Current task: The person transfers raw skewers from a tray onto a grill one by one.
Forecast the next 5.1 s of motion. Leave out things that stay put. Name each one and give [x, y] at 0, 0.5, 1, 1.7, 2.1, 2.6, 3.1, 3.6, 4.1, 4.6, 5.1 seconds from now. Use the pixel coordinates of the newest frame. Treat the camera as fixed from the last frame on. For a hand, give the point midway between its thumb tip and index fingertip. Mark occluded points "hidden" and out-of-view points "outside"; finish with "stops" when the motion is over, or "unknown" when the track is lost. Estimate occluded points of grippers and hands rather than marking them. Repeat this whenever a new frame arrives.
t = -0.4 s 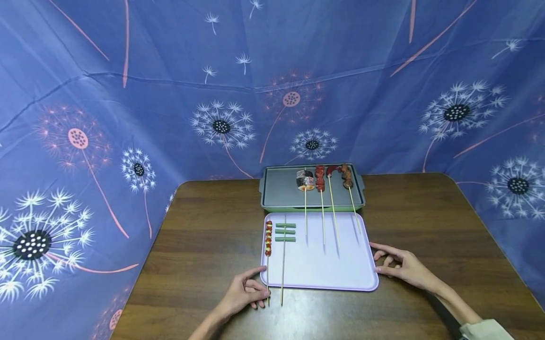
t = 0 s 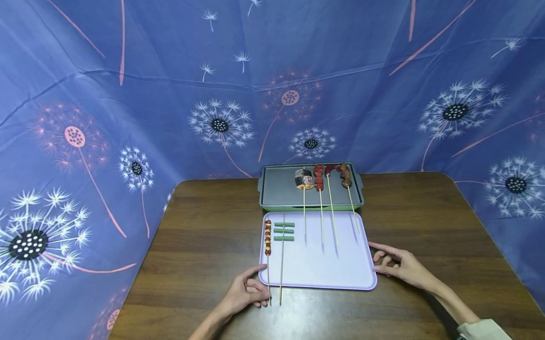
red and yellow sausage skewer: [267, 246] [267, 246] [268, 247] [264, 242] [261, 232] [266, 207] [267, 194] [268, 191] stops
left hand: [272, 283] [273, 282] [270, 284] [265, 284] [264, 272] [266, 243] [269, 225] [271, 218] [269, 218] [265, 243] [276, 280]

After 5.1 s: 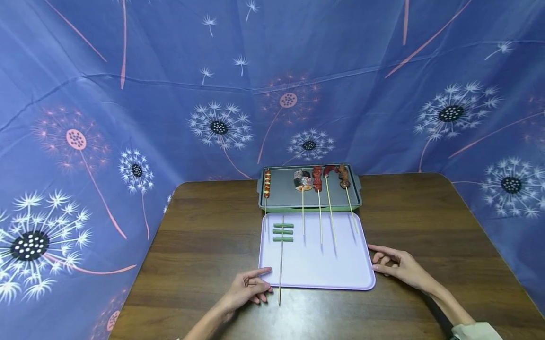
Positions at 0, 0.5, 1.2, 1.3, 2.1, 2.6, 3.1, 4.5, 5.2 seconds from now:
green vegetable skewer: [283, 239] [283, 239] [283, 238] [283, 237] [282, 235] [283, 224] [277, 197] [284, 188] [284, 187]
left hand: [276, 281] [282, 287] [288, 289] [288, 289] [286, 293] [286, 279] [281, 247] [287, 221] [291, 224]

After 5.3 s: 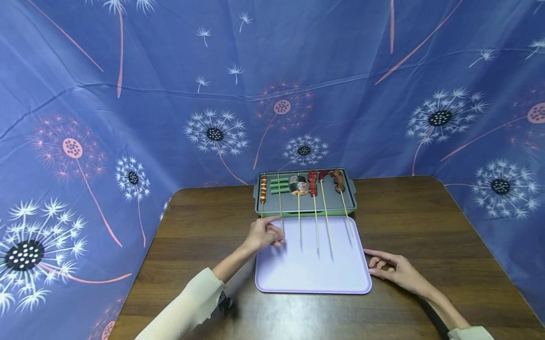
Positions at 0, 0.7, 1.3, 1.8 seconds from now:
left hand: [287, 228] [281, 229] [254, 248] [258, 265]

